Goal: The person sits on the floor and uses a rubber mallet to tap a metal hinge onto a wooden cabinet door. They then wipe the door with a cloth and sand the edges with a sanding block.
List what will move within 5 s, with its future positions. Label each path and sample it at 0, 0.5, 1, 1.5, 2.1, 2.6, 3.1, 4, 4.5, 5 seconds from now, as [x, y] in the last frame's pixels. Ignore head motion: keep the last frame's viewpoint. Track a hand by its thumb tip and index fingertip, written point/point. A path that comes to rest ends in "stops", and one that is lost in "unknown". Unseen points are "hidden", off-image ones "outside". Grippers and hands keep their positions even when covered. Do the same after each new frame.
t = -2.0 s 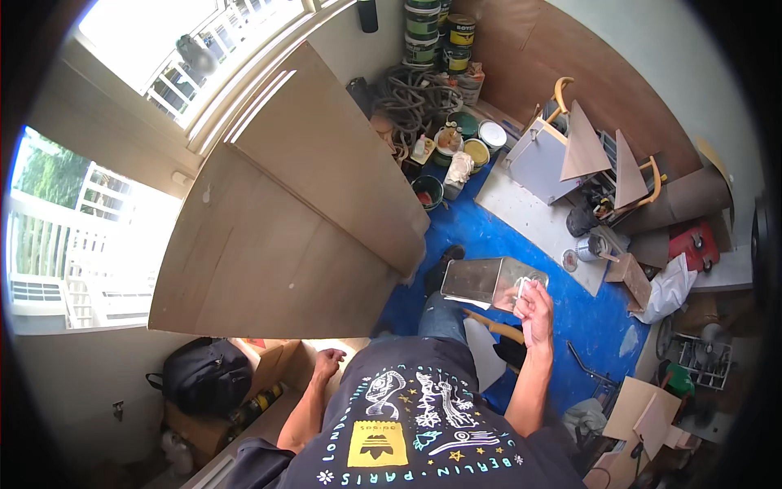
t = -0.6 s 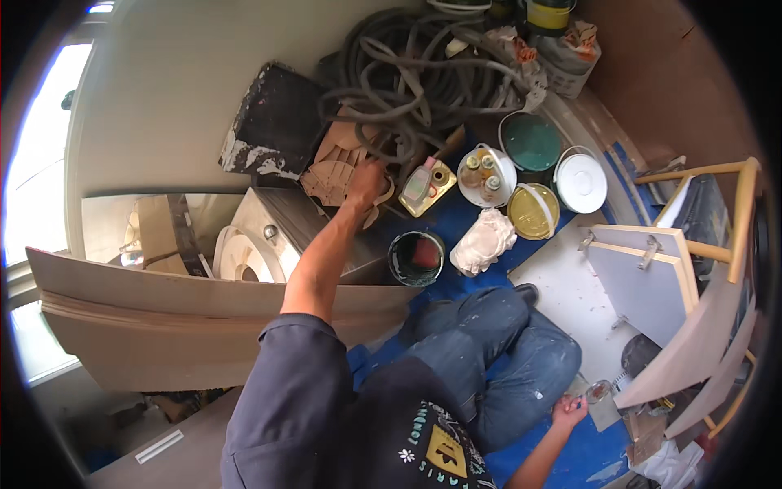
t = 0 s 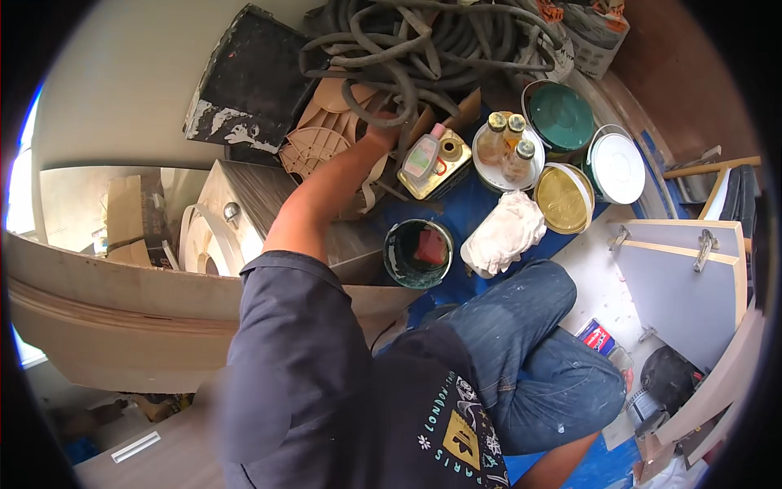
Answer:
left hand: [398, 127]/[395, 126] [393, 121]/[392, 119] [378, 122]/[382, 118] [390, 129]/[385, 129] [391, 123]/[389, 126] [391, 125]/[386, 124] [375, 120]/[388, 121] [362, 123]/[372, 125] [501, 220]/[497, 234] [456, 209]/[452, 234]
right hand: [625, 377]/[618, 377] [614, 379]/[606, 380] [614, 361]/[604, 363] [620, 355]/[616, 352] [636, 327]/[630, 327] [636, 329]/[630, 328] [633, 344]/[626, 342] [600, 377]/[603, 369] [608, 356]/[603, 355] [599, 366]/[590, 366]

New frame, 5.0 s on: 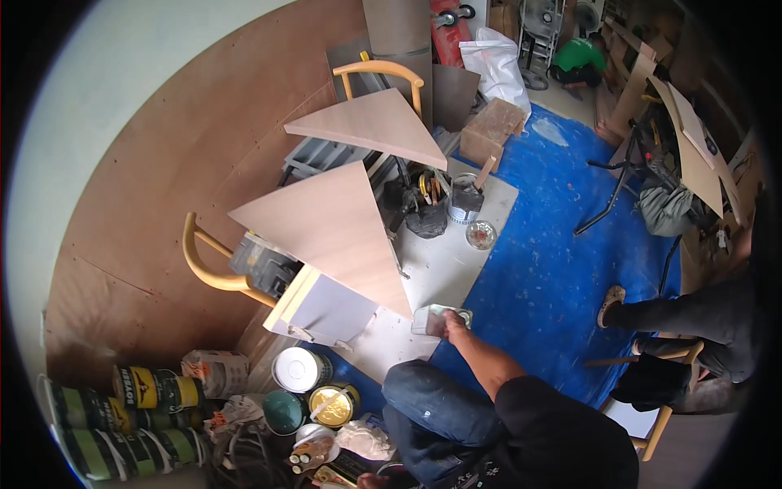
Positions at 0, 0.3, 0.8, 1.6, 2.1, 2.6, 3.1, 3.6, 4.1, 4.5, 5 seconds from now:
rectangular metal can: [436, 320] [500, 343] [595, 356] [622, 256] [579, 185] [578, 161] [570, 151] [542, 183] [514, 228] [498, 324] [486, 406]
left hand: [353, 473]/[369, 472] [379, 488]/outside outside [618, 265]/[620, 277] [582, 205]/[578, 213] [580, 173]/[576, 179] [581, 161]/[577, 160] [545, 190]/[543, 200] [521, 236]/[526, 240] [505, 339]/[510, 338] [482, 412]/[501, 407]
right hand: [442, 309]/[444, 318] [490, 337]/[492, 343] [593, 355]/[600, 346] [621, 285]/[623, 280] [604, 216]/[578, 206] [602, 169]/[590, 166] [604, 112]/[601, 108] [608, 147]/[604, 144] [634, 180]/[639, 184] [613, 180]/[616, 186] [612, 174]/[613, 179]

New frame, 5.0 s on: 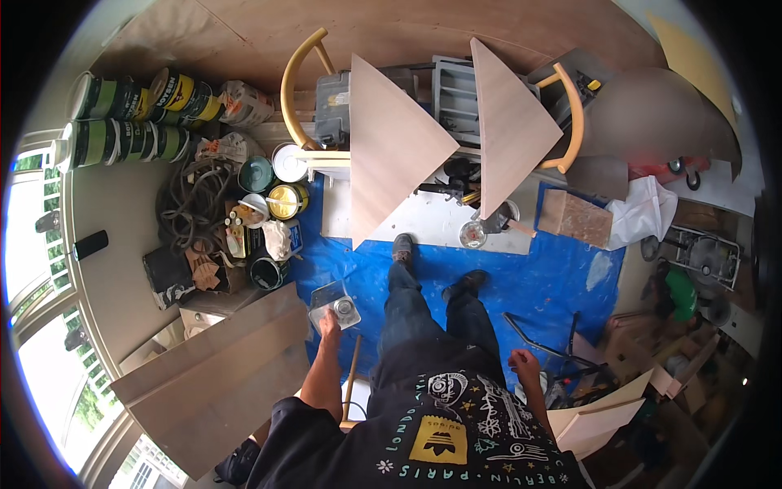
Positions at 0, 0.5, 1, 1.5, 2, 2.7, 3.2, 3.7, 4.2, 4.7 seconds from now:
rectangular metal can: [334, 307] [367, 281] [379, 285] [367, 314] [371, 315] [398, 322] [392, 336] [384, 320] [399, 274] [400, 233]
left hand: [329, 307]/[337, 316] [363, 282]/[365, 294] [371, 281]/[373, 292] [363, 311]/[367, 315] [376, 331]/[376, 317] [397, 337]/[397, 331] [396, 352]/[397, 346] [370, 311]/[371, 320] [390, 265]/[392, 274] [396, 223]/[397, 232]
right hand: [512, 352]/[511, 353] [509, 361]/[509, 361] [519, 360]/[516, 360] [505, 358]/[502, 358] [515, 347]/[511, 346] [517, 357]/[512, 360] [530, 346]/[525, 351] [519, 359]/[513, 362] [510, 338]/[507, 344] [483, 206]/[498, 188]

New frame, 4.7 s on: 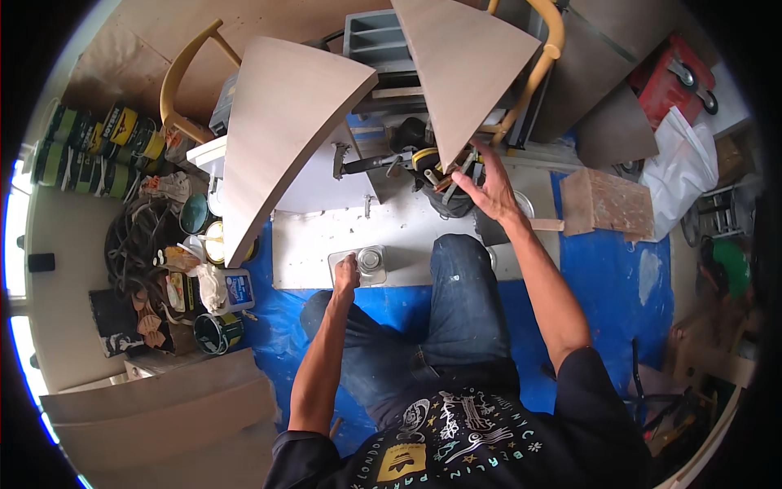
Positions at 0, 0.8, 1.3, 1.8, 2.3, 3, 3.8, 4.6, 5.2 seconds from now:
black rubber mallet with wooden handle: [411, 134] [411, 134] [411, 134] [411, 134] [411, 134] [411, 134] [411, 134] [412, 184] [444, 161]
black tool bag full of hand tools: [442, 181] [445, 185] [450, 203] [449, 204] [451, 199] [446, 195] [452, 200] [440, 218] [455, 211]
left hand: [351, 251]/[353, 265] [346, 244]/[357, 258] [374, 225]/[379, 216] [412, 216]/[417, 209] [426, 225]/[417, 216] [425, 206]/[417, 203] [415, 236]/[408, 228] [416, 237]/[410, 236] [427, 241]/[418, 238]
right hand: [457, 175]/[475, 140] [457, 193]/[456, 177] [458, 227]/[449, 213] [458, 227]/[449, 210] [505, 216]/[504, 209] [435, 154]/[437, 153] [426, 213]/[424, 184] [421, 191]/[421, 171] [469, 170]/[461, 149]

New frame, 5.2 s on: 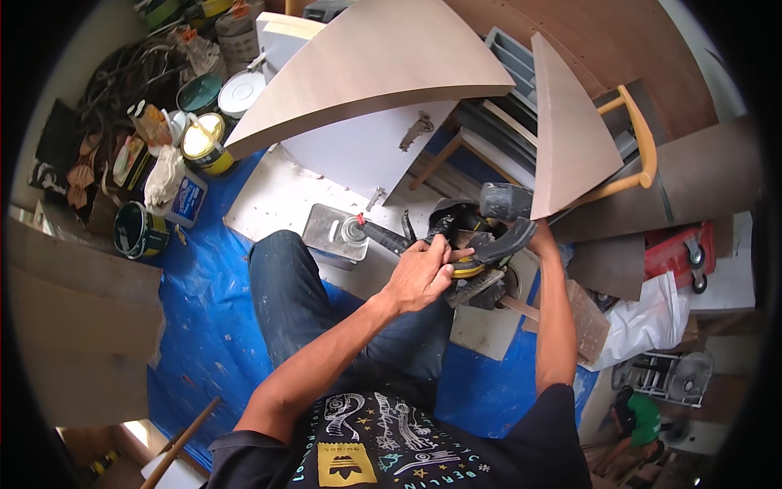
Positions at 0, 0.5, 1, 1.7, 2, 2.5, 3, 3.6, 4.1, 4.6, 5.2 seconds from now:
black rubber mallet with wooden handle: [506, 203] [504, 194] [463, 168] [608, 314] [531, 325] [459, 310] [424, 302] [404, 291] [398, 289] [338, 206] [316, 181]
black tool bag full of hand tools: [473, 254] [467, 254] [461, 246] [495, 219] [473, 204] [471, 212] stops
small metal nail: hidden hidden hidden hidden hidden hidden [335, 233] [307, 195] [310, 195] [313, 180] [309, 201]
left hand: [449, 269]/[441, 261] [439, 270]/[431, 259] [430, 254]/[419, 245] [489, 192]/[466, 192] [465, 152]/[454, 158] [397, 193]/[402, 188] [332, 232]/[332, 229] [309, 195]/[304, 191] [315, 197]/[313, 188] [318, 200]/[307, 183] [318, 204]/[303, 197]
right hand: [505, 226]/[508, 203] [501, 216]/[503, 199] [463, 193]/[463, 179] [580, 307]/[627, 265] [516, 344]/[514, 331] [453, 328]/[447, 338] [417, 326]/[410, 319] [397, 316]/[397, 316] [397, 313]/[392, 314] [352, 242]/[353, 217] [331, 216]/[332, 190]

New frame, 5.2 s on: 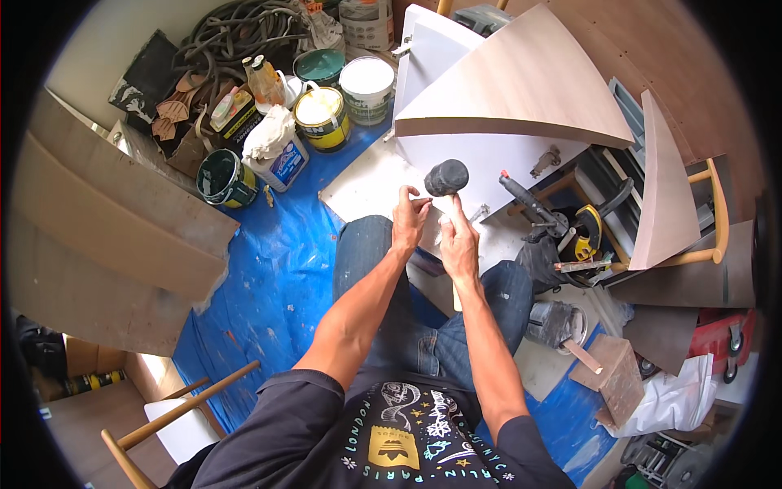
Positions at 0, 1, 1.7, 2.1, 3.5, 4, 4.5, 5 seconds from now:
black rubber mallet with wooden handle: [447, 182] [472, 200] [467, 211] [473, 215] [449, 183] [447, 186] [450, 189] [444, 185]
right hand: [447, 220]/[453, 195] [464, 232]/[476, 210] [459, 242]/[470, 222] [465, 248]/[476, 230] [449, 222]/[456, 199] [449, 225]/[454, 200] stops

